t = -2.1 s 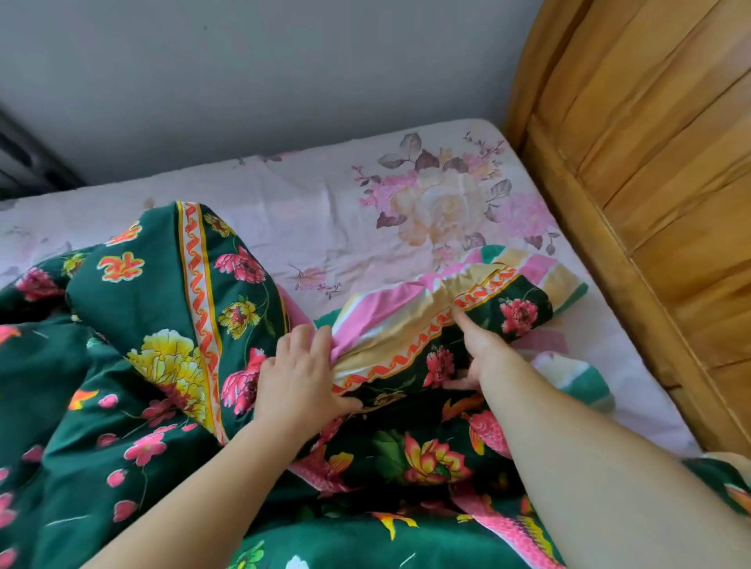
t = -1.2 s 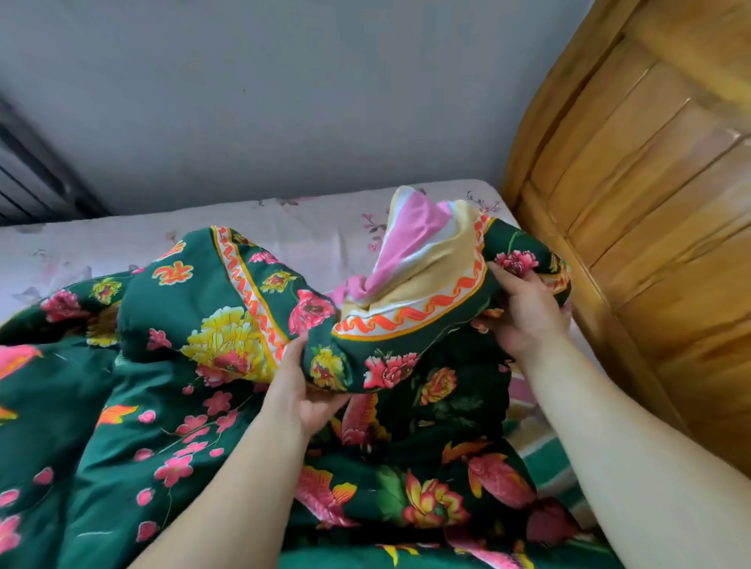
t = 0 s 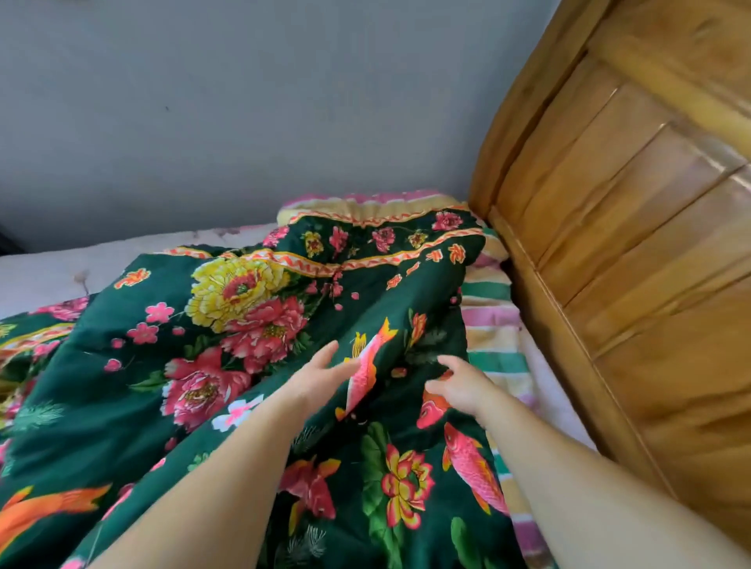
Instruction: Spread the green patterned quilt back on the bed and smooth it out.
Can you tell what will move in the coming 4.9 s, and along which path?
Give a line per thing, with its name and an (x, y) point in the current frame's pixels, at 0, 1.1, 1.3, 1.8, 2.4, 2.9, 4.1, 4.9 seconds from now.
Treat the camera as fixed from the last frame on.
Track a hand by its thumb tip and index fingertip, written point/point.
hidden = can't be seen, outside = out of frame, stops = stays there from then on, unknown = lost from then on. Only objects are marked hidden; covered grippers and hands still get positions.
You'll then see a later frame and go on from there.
green patterned quilt: (235, 411) (244, 400) (245, 399) (238, 402) (245, 383) (222, 347) (196, 398) (218, 427)

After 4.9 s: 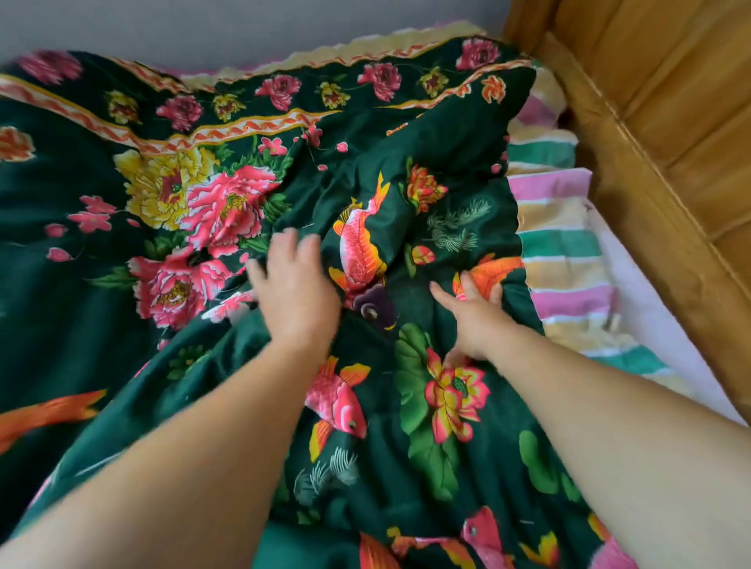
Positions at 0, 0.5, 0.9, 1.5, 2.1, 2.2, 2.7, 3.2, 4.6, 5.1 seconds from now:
green patterned quilt: (188, 375) (278, 423) (308, 485) (336, 544) outside outside outside outside outside hidden
left hand: (307, 284)/(313, 243) (432, 481)/(458, 404) (474, 489)/(476, 471) outside/(639, 553) outside outside outside outside outside unknown
right hand: (443, 365)/(428, 282) (610, 446)/(512, 399) (657, 449)/(614, 434) outside outside outside outside outside outside unknown

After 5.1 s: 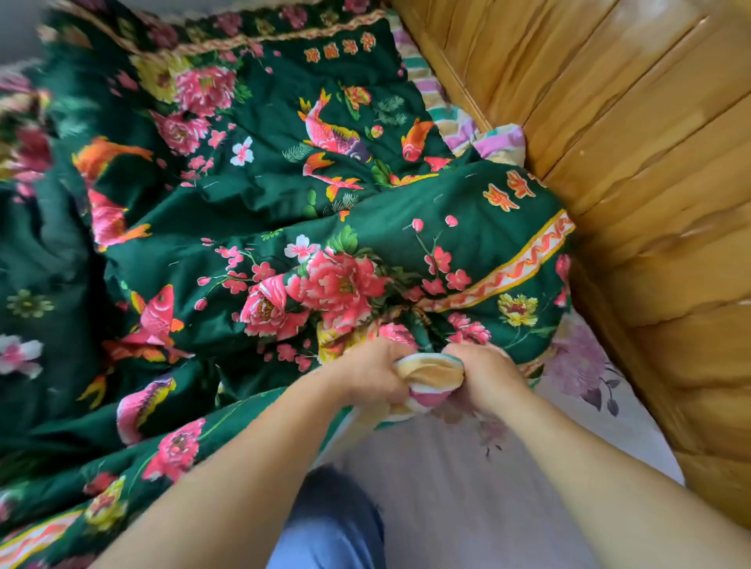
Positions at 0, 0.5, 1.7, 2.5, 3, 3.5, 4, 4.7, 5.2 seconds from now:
green patterned quilt: (199, 258) (230, 458) outside outside outside (383, 563) (405, 515) (228, 301) (228, 301)
left hand: (408, 398)/(420, 382) (535, 521)/(555, 394) outside outside outside outside outside outside outside
right hand: (443, 395)/(439, 366) (540, 524)/(522, 469) outside outside outside outside outside outside outside

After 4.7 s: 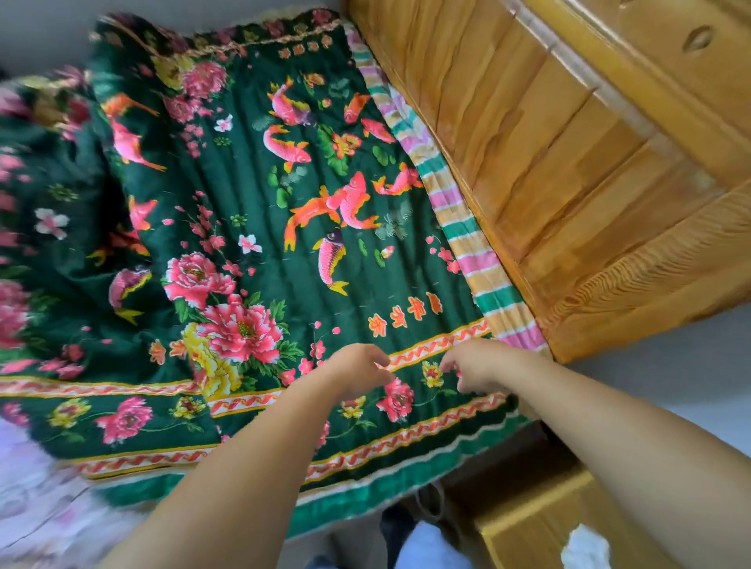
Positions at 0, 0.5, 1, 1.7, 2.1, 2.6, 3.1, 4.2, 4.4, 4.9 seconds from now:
green patterned quilt: (199, 235) (199, 235) (199, 235) (199, 235) (199, 235) (183, 221) (149, 201) (23, 251) (60, 247) (105, 241)
left hand: (393, 373)/(389, 360) (184, 366)/(188, 354) outside outside outside outside outside outside outside outside
right hand: (466, 379)/(439, 366) (260, 355)/(248, 344) outside outside outside outside outside outside outside outside

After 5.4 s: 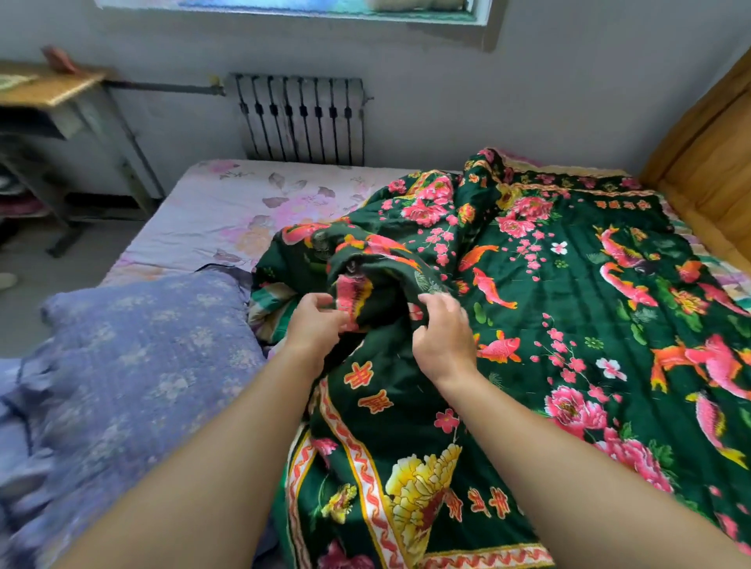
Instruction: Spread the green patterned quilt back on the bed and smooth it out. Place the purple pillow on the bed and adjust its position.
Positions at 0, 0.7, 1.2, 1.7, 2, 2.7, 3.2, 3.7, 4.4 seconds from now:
green patterned quilt: (493, 317) (449, 317) stops
purple ruffled pillow: (147, 387) (147, 387) (145, 412) (98, 408) (157, 371) (674, 344) (722, 469) stops
purple ruffled pillow: (14, 469) (14, 469) (14, 469) (14, 469) (14, 469) (14, 469) (14, 469) (14, 469) (63, 540)
left hand: (347, 315)/(334, 299) (155, 419)/(127, 416) (137, 421)/(78, 451) (95, 282)/(92, 276) (89, 206)/(82, 192) (622, 203)/(645, 198) (530, 291)/(511, 266) (197, 389)/(196, 378) (1, 521)/outside
right hand: (427, 324)/(423, 292) (233, 417)/(233, 393) (190, 436)/(194, 428) (197, 331)/(209, 365) (252, 283)/(251, 325) outside (653, 318)/(644, 295) (272, 372)/(265, 371) (115, 473)/(187, 436)

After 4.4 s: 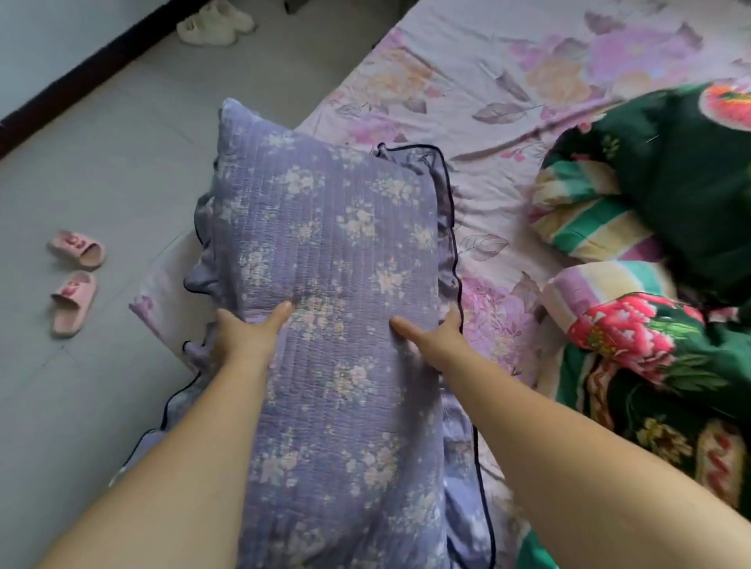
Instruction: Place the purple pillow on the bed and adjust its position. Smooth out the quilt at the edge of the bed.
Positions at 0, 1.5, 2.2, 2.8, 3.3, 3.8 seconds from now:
purple ruffled pillow: (334, 358) outside outside stops

